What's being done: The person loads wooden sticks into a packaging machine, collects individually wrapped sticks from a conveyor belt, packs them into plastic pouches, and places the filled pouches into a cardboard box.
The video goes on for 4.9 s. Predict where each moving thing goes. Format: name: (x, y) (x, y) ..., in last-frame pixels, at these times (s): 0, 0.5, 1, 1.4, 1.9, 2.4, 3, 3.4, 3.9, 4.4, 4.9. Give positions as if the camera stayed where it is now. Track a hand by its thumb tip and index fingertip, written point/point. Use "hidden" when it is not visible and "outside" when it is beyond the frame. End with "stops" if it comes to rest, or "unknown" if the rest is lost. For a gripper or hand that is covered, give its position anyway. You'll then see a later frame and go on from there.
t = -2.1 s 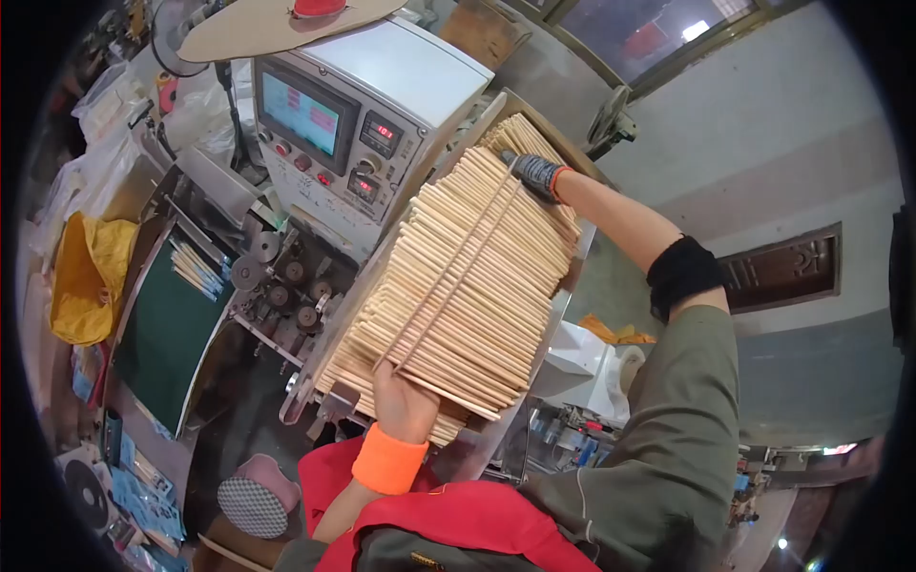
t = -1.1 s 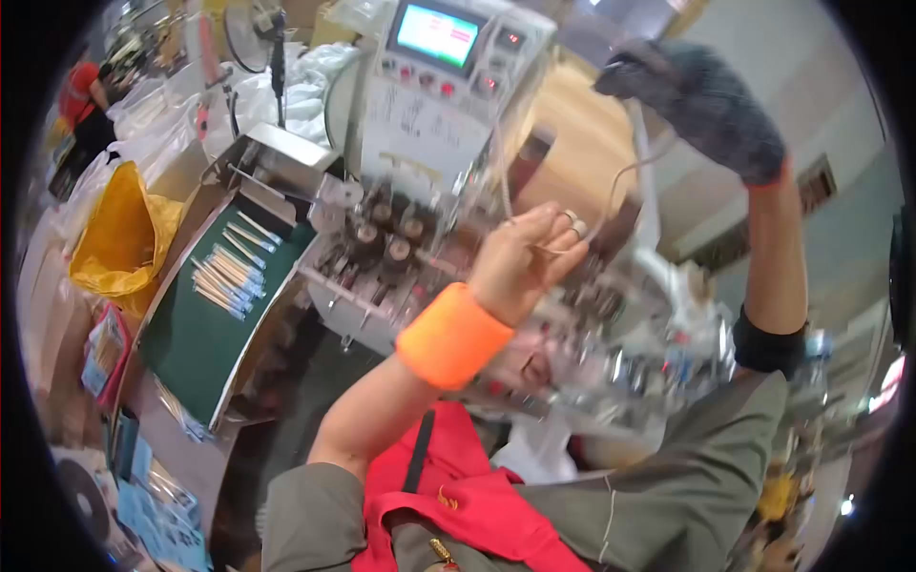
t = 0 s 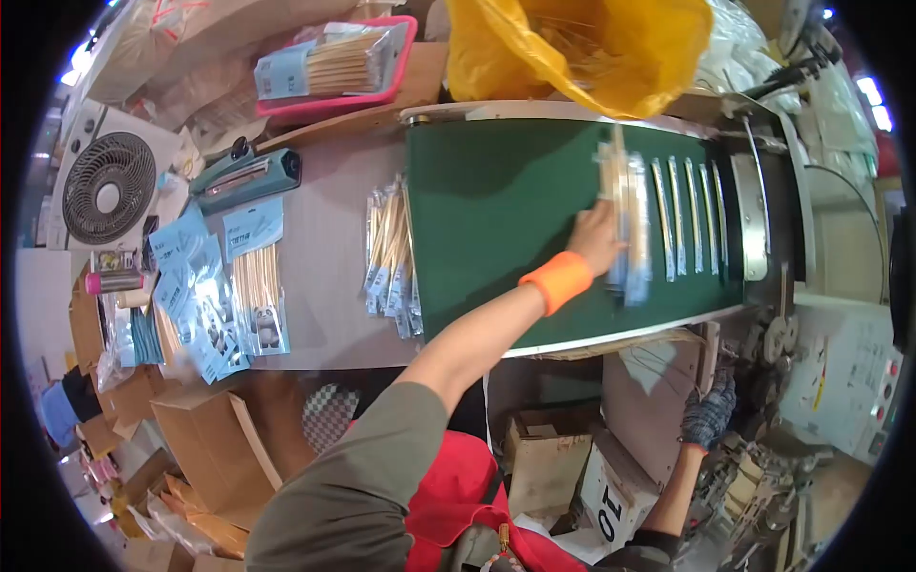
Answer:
bundle of wrapped sticks: (391, 257) (385, 236) (313, 303) (306, 411) (296, 414) (291, 416) (304, 422) (312, 423) (316, 429) (308, 432) (316, 420)
blue panda pouch: (196, 300) (196, 300) (196, 300) (196, 300) (196, 300) (207, 313) (259, 277) (311, 332) (327, 325) (325, 327) (314, 362)
left hand: (621, 244)/(617, 206) (340, 234)/(340, 221) (302, 291)/(312, 272) (299, 417)/(295, 387) (257, 402)/(264, 399) (211, 362)/(209, 362) (280, 357)/(281, 355) (301, 392)/(294, 384) (309, 386)/(307, 382) (306, 378)/(305, 375) (285, 415)/(283, 412)
right hand: (703, 387)/(721, 370) (366, 249)/(410, 236) (305, 298)/(316, 275) (303, 404)/(313, 380) (290, 396)/(287, 385) (277, 395)/(278, 386) (302, 406)/(300, 399) (316, 410)/(312, 399) (318, 416)/(314, 405) (305, 415)/(303, 409) (332, 433)/(334, 413)

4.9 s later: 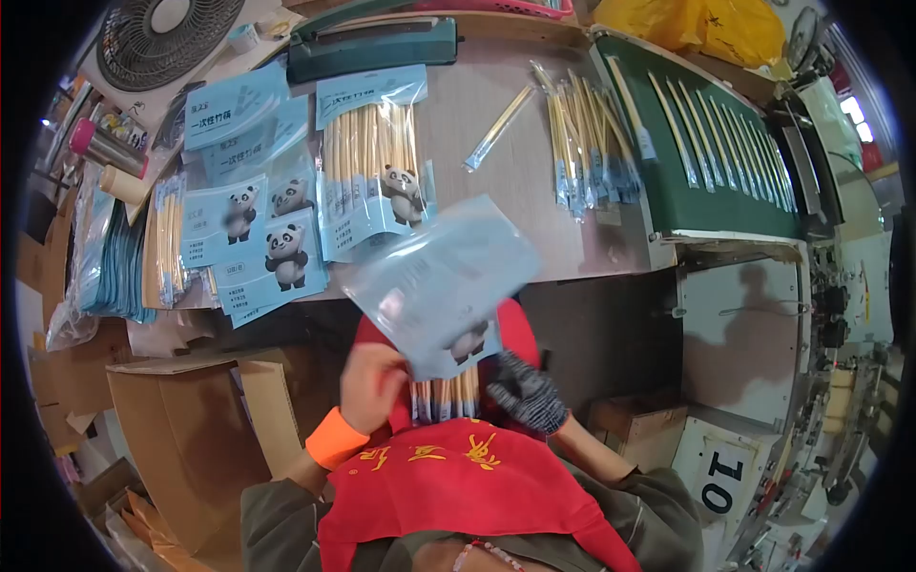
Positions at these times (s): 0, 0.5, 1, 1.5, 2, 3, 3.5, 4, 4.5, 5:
bundle of wrapped sticks: (447, 379) (469, 354) (378, 36) (377, 134) (370, 138) stops
blue panda pouch: (441, 286) (471, 336) outside (377, 145) (370, 149) stops
bundle of wrapped sticks: (587, 143) (587, 143) (587, 143) (587, 143) (567, 138) (524, 140) (492, 139) (452, 350) (453, 366) (433, 370)
left hand: (395, 369)/(397, 361) (414, 397)/(409, 393) outside (423, 201)/(427, 166) (528, 150)/(509, 118) (484, 145)/(460, 122) (497, 110)/(500, 112) (460, 344)/(442, 283) (289, 298)/(289, 293) (221, 219)/(221, 213)
right hand: (482, 396)/(482, 361) (501, 415)/(493, 405) outside (463, 194)/(461, 187) (575, 150)/(600, 128) (633, 117)/(631, 115) (495, 126)/(498, 118) (473, 334)/(478, 297) (446, 311)/(441, 295) (421, 310)/(416, 296)

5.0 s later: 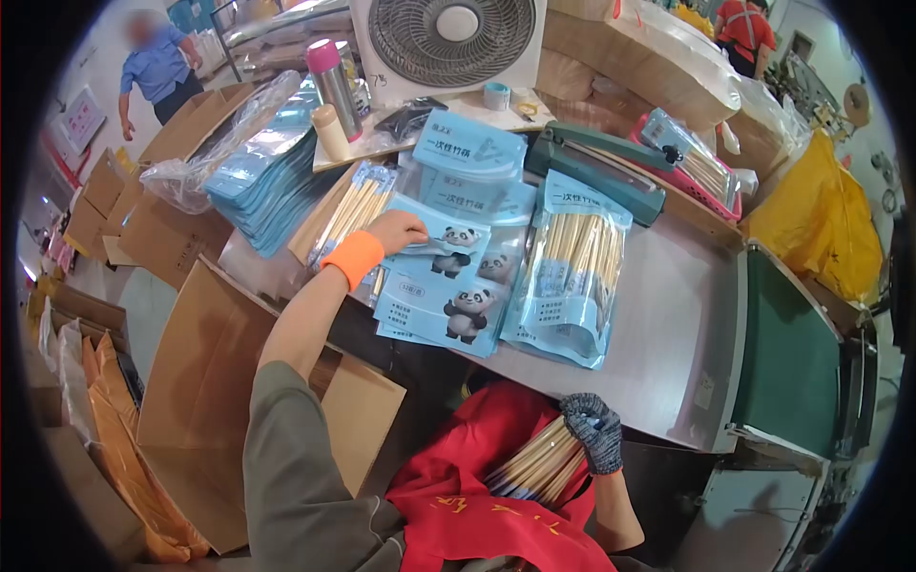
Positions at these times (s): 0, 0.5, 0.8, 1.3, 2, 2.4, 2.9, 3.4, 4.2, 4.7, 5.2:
bundle of wrapped sticks: (541, 460) (538, 496) (551, 472) (542, 465) (533, 469) (605, 437) (689, 212) (594, 257) (585, 408) (228, 398) (260, 440)
blue panda pouch: (455, 200) (630, 335) (631, 390) (634, 428) (587, 424) (608, 415) (687, 196) (591, 266) (581, 413) (237, 422) (258, 442)
left hand: (424, 241)/(423, 235) (594, 402)/(597, 397) (591, 400)/(595, 392) (572, 479)/(587, 474) (521, 447)/(540, 437) (562, 446)/(579, 439) (645, 157)/(660, 154) (522, 324)/(537, 314) (521, 462)/(543, 460) (227, 475)/(245, 463) (274, 476)/(278, 474)
right hand: (569, 414)/(569, 402) (566, 481)/(563, 469) (596, 430)/(594, 414) (573, 451)/(594, 427) (579, 471)/(582, 464) (631, 456)/(633, 449) (751, 247)/(754, 243) (619, 324)/(606, 324) (566, 528)/(559, 510) (288, 468)/(280, 445) (283, 441)/(282, 429)

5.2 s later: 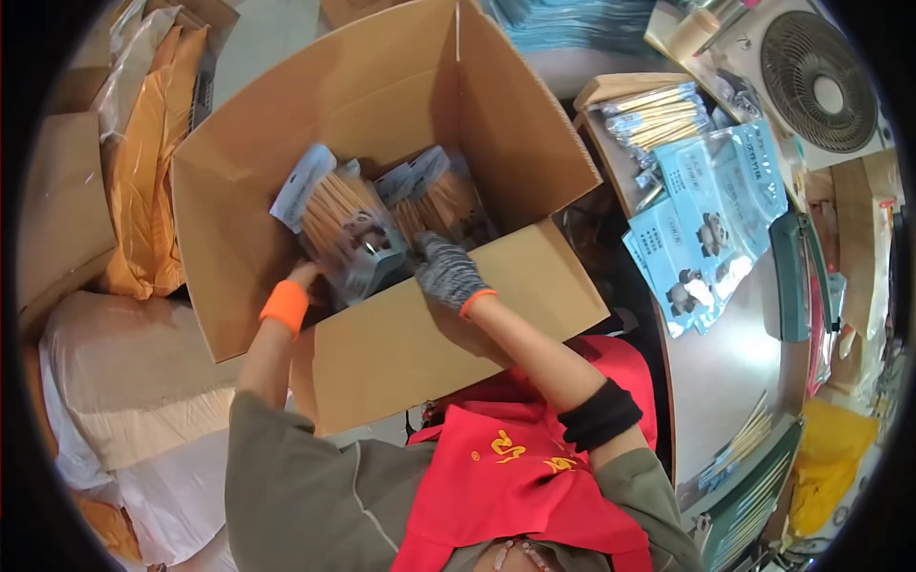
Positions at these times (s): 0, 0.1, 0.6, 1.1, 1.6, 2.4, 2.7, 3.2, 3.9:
bundle of wrapped sticks: (341, 222) (365, 240) stops
blue panda pouch: (341, 225) (363, 234) stops
bundle of wrapped sticks: (737, 446) (737, 446) (737, 446) (748, 435) (721, 370) stops
left hand: (328, 270)/(330, 268) (342, 288)/(337, 279) (662, 301)/(682, 278) (744, 441)/(758, 421) (735, 379)/(750, 347) stops
right hand: (412, 262)/(416, 244) (467, 295)/(463, 270) (698, 474)/(709, 469) (742, 454)/(743, 457) (707, 397)/(736, 392) (701, 395)/(730, 390) (742, 433)/(757, 433) (722, 408)/(734, 404) (719, 398)/(737, 394)

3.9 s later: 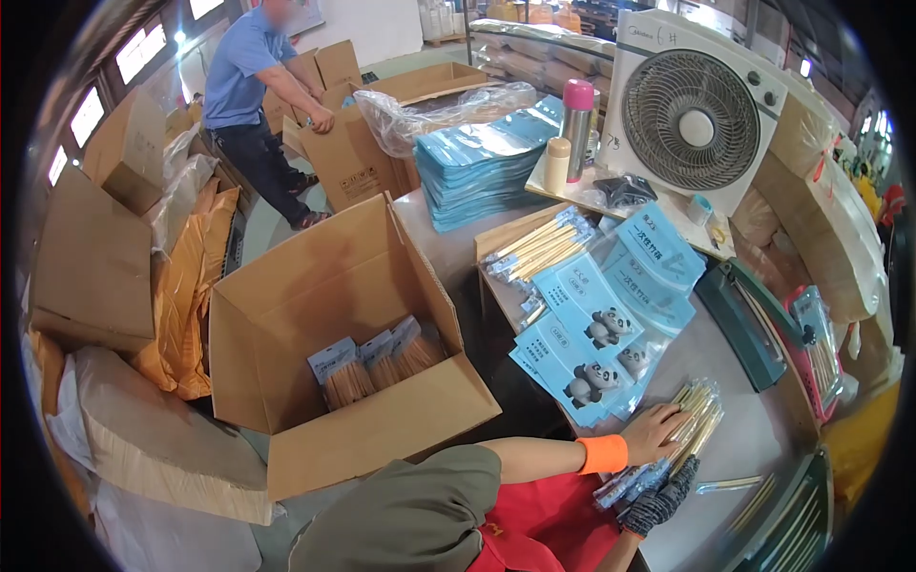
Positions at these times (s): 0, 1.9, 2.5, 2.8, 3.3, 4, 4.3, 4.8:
bundle of wrapped sticks: (666, 446) (679, 457) (692, 468) (691, 474) (574, 520) (559, 534) (562, 530) (559, 541)
blue panda pouch: (618, 283) (618, 283) (618, 283) (618, 283) (618, 283) (618, 283) (626, 287) (665, 438)
left hand: (676, 445)/(689, 410) (676, 453)/(692, 409) (705, 432)/(704, 391) (727, 448)/(725, 426) (599, 533)/(617, 482) (594, 460)/(602, 451) (585, 320)/(589, 314) (625, 497)/(624, 496)

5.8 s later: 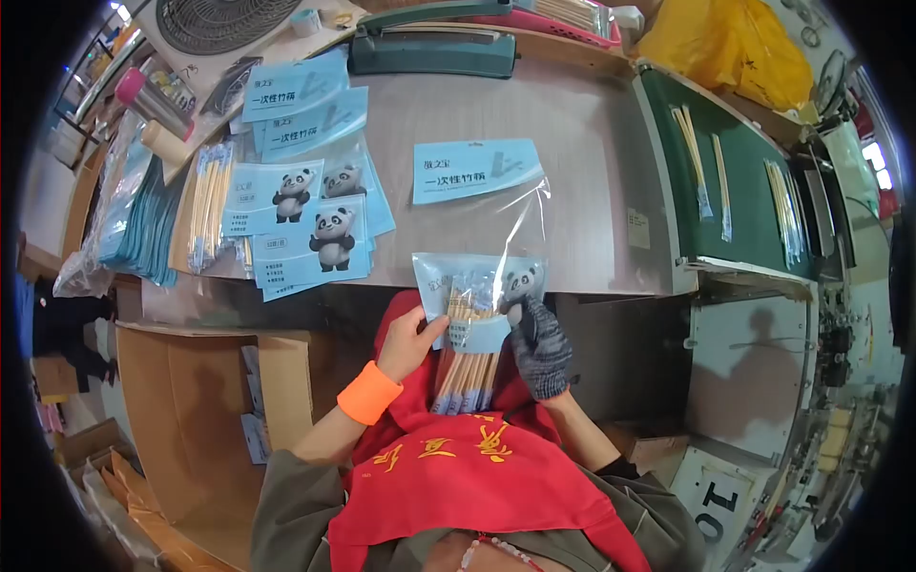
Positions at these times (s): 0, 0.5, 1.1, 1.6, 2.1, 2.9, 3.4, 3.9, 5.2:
bundle of wrapped sticks: (469, 350) (457, 232) (441, 196) (414, 155) stops
blue panda pouch: (479, 243) (453, 225) (442, 188) (413, 155) stops
bundle of wrapped sticks: hidden (628, 177) (628, 177) (606, 167) (501, 167) (514, 175) (531, 175) (528, 189) (531, 188)
left hand: (440, 322)/(437, 317) (401, 250)/(409, 270) (501, 261)/(512, 233) (570, 196)/(566, 167) (512, 201)/(510, 185) (522, 202)/(519, 172) (523, 198)/(520, 165) (516, 196)/(520, 169) (532, 206)/(514, 161)
right hand: (515, 334)/(536, 304) (514, 278)/(519, 265) (537, 279)/(533, 266) (595, 217)/(610, 193) (515, 229)/(522, 205) (589, 195)/(610, 173) (549, 210)/(577, 180) (546, 182)/(564, 157) (585, 192)/(592, 178)

